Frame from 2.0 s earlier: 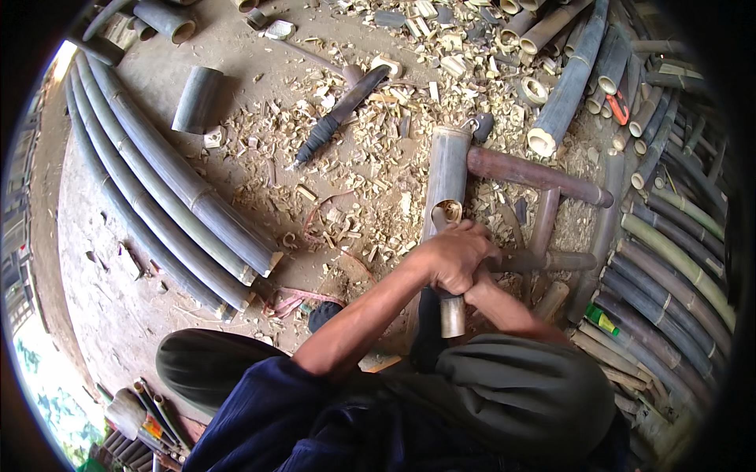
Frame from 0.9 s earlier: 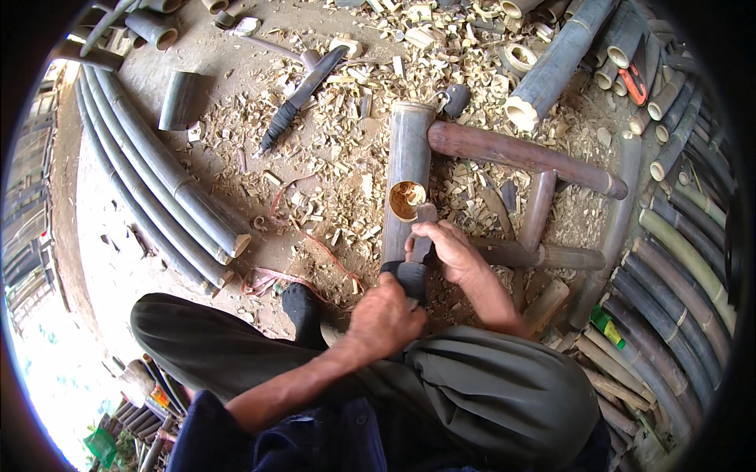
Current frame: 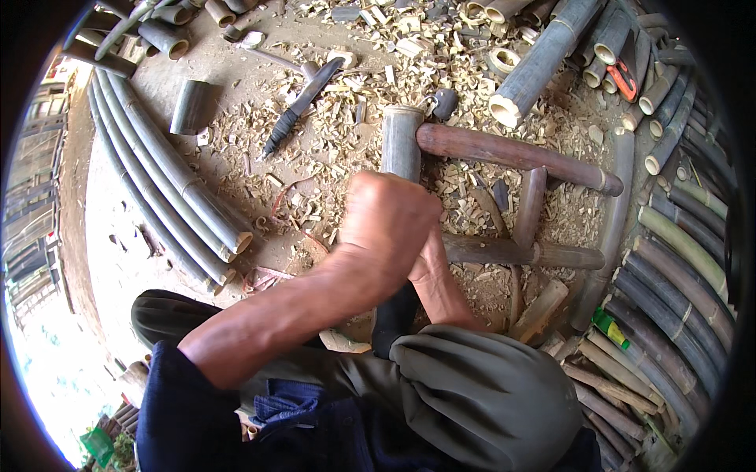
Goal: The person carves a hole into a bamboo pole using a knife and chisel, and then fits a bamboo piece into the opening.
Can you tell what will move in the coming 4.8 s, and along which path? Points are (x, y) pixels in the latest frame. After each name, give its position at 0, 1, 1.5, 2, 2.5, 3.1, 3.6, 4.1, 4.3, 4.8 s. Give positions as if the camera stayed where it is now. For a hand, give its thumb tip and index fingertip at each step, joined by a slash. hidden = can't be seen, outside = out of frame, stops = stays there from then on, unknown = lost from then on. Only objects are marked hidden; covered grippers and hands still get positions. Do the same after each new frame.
curved carving knife with black-wrapped wooden handle: hidden (437, 145) (477, 228) (457, 223) (412, 264) (445, 158) (450, 249) (469, 196) (467, 203) (462, 220)
left hand: (385, 222)/(387, 221) (426, 172)/(407, 107) (467, 252)/(486, 170) (470, 241)/(466, 165) (400, 279)/(457, 255) (440, 180)/(419, 113) (452, 259)/(477, 200) (478, 216)/(455, 139) (479, 216)/(457, 137) (473, 227)/(460, 155)
right hand: (411, 195)/(394, 191) (430, 163)/(426, 152) (464, 251)/(463, 224) (466, 242)/(463, 216) (410, 269)/(416, 250) (427, 167)/(429, 164) (429, 240)/(427, 233) (467, 203)/(460, 186) (469, 205)/(460, 187) (461, 221)/(455, 202)

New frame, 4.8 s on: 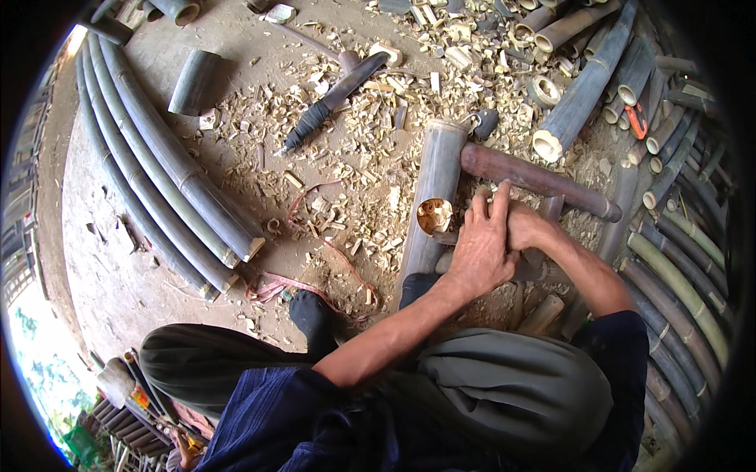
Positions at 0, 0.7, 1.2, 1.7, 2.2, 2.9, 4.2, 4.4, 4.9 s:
curved carving knife with black-wrapped wooden handle: (490, 242) (382, 260) (364, 254) (366, 240) (432, 283) (488, 208) (549, 227) stops
left hand: (504, 253)/(504, 183) (354, 273)/(354, 248) (347, 281)/(344, 261) (352, 259)/(342, 243) (419, 332)/(404, 310) (498, 230)/(522, 173) outside (360, 372)/(390, 288) (440, 331)/(448, 312)
right hand: (485, 241)/(478, 220) (412, 244)/(392, 245) (399, 239)/(384, 249) (405, 219)/(392, 223) (440, 261)/(422, 263) (477, 205)/(479, 200) (558, 265)/(576, 255) (549, 321)/(551, 318) (418, 328)/(436, 313)

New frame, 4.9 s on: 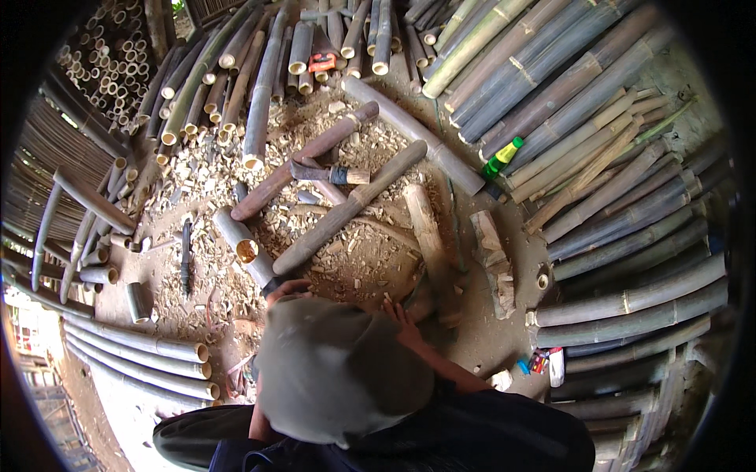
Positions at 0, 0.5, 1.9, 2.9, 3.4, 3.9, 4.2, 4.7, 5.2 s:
metal chisel: hidden hidden (317, 230) (285, 236) (277, 240) (260, 212) (256, 213) (258, 235) (220, 255)
pale frayed wooden club mallet: (431, 245) (431, 245) (402, 214) (394, 166) (304, 200) (328, 173) (277, 191) (243, 205) (148, 223)
left hand: (309, 297)/(309, 284) (288, 280)/(290, 275) (353, 225)/(348, 209) (312, 224)/(304, 220) (295, 231)/(287, 229) (279, 193)/(279, 201) (274, 199)/(277, 193) (266, 217)/(267, 209) (199, 247)/(207, 248)
right hand: (385, 330)/(385, 307) (432, 195)/(434, 200) (407, 220)/(400, 225) (379, 233)/(402, 205) (318, 266)/(327, 217) (335, 218)/(354, 176) (302, 215)/(310, 172) (276, 229)/(266, 182) (195, 227)/(178, 182)

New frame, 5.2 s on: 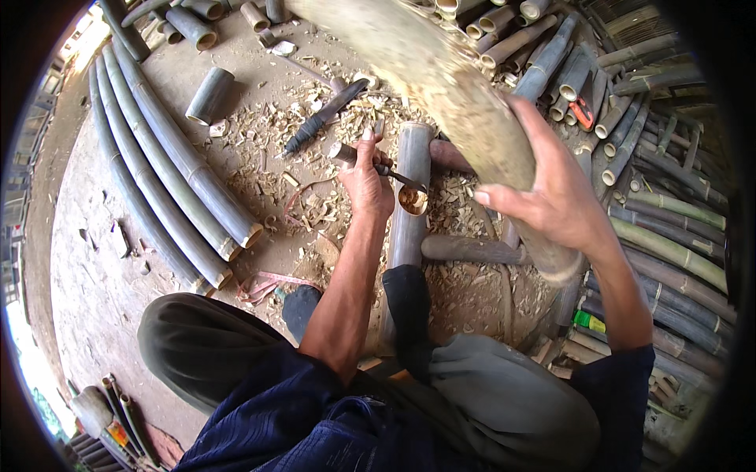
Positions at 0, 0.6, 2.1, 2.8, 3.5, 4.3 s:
metal chisel: (378, 168) (386, 181) hidden hidden (386, 168) (455, 192)
pale frayed wooden club mallet: (461, 106) (381, 141) (402, 182) (429, 179) (450, 158) (501, 161)
left hand: (365, 134)/(369, 143) (405, 154)/(393, 144) (381, 170)/(386, 159) (430, 180)/(427, 163) (418, 149)/(413, 138) (485, 188)/(472, 191)
right hand: (485, 189)/(502, 100) (463, 185)/(409, 94) (463, 220)/(417, 140) (484, 228)/(449, 135) (497, 227)/(491, 129) (514, 240)/(532, 155)

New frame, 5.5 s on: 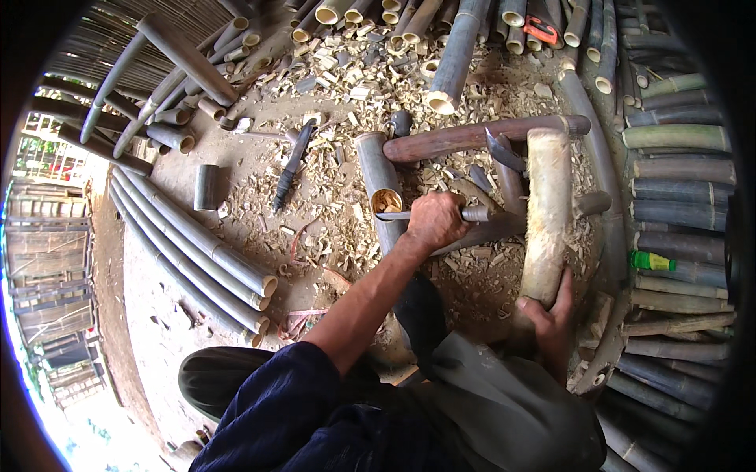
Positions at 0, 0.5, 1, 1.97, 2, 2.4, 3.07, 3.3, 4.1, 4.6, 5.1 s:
metal chisel: (432, 215) (431, 219) (412, 188) (380, 152) (375, 155) (387, 158) (380, 166) (378, 183) (418, 226) (389, 198) (358, 169)
pale frayed wooden club mallet: (545, 236) (517, 222) (481, 207) (471, 167) (471, 156) (471, 165) (434, 169) (420, 180) (466, 202) (384, 228) (405, 175)
left hand: (470, 220)/(456, 212) (455, 224)/(448, 216) (445, 189)/(440, 183) (418, 148)/(419, 147) (412, 145)/(415, 148) (416, 150)/(416, 155) (396, 171)/(398, 162) (398, 180)/(401, 175) (441, 229)/(437, 213) (405, 214)/(394, 188) (392, 165)/(393, 146)
right hand: (524, 298)/(556, 260) (479, 290)/(520, 239) (472, 276)/(504, 223) (479, 219)/(510, 147) (478, 216)/(512, 141) (471, 211)/(502, 137) (450, 219)/(465, 140) (444, 232)/(460, 153) (470, 289)/(505, 211) (439, 288)/(447, 213) (434, 241)/(450, 156)

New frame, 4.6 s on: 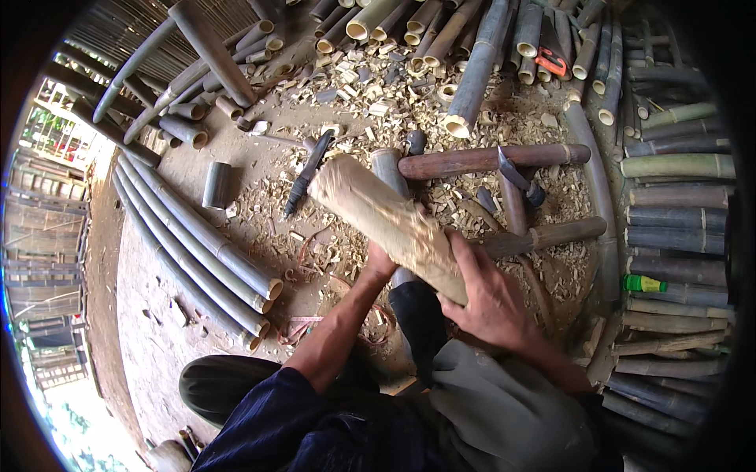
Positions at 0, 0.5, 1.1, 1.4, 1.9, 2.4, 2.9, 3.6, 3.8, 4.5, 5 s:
metal chisel: (407, 212) (380, 182) (314, 232) (332, 241) (322, 236) stops
pale frayed wooden club mallet: (408, 238) (434, 192) (499, 287) (485, 322) (471, 330) stops
long blue-grey bamboo pole: (480, 65) (480, 65) (480, 65) (480, 65) (480, 65) outside outside (470, 65) outside (479, 57) (438, 17)
left hand: (417, 229)/(406, 204) (408, 181)/(409, 164) (297, 195)/(299, 198) (289, 209)/(293, 213) (397, 137)/(404, 137) (479, 117)/(453, 126) (422, 209)/(431, 220) (414, 304)/(381, 280) (423, 274)/(380, 243) (572, 11)/outside (479, 98)/outside
right hand: (450, 299)/(462, 229) (450, 254)/(471, 177) (496, 330)/(519, 297) (470, 339)/(490, 298) (393, 306)/(340, 285) (424, 272)/(390, 235) (467, 149)/(475, 136) (446, 151)/(446, 153) (448, 115)/(460, 107) (406, 150)/(462, 81) (597, 88)/(511, 2)

